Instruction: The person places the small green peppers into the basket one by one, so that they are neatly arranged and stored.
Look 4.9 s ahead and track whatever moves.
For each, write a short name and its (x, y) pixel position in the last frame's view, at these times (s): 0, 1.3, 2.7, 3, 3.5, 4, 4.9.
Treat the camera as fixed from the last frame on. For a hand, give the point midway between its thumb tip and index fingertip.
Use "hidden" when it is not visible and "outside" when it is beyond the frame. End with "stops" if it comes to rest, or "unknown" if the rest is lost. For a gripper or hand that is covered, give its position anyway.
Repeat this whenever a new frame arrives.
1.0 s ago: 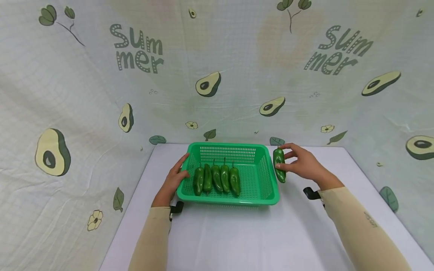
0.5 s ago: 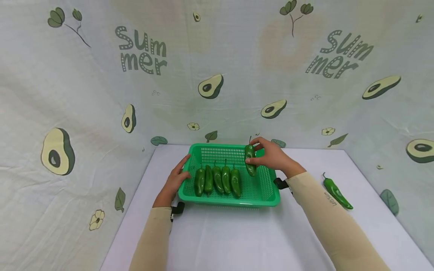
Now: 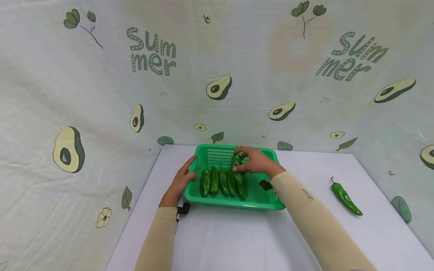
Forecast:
short dark green pepper: (237, 168) (235, 179) (239, 183) stops
plump green pepper: (242, 187) (241, 186) (257, 186) stops
right hand: (235, 162) (234, 172) (240, 174) (243, 171) (256, 167) (279, 172) (304, 197)

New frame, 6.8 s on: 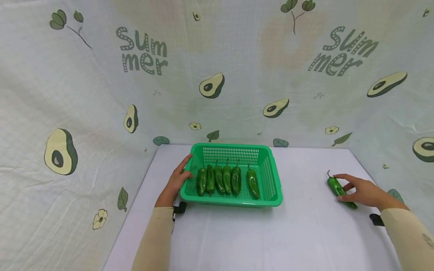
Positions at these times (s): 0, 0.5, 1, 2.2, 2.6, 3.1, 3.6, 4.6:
long green pepper: (341, 193) (341, 194) (329, 188) (284, 164) (268, 159) (247, 162) (239, 170) (241, 178)
right hand: (342, 190) (341, 190) (332, 184) (285, 156) (267, 152) (245, 155) (239, 164) (242, 171)

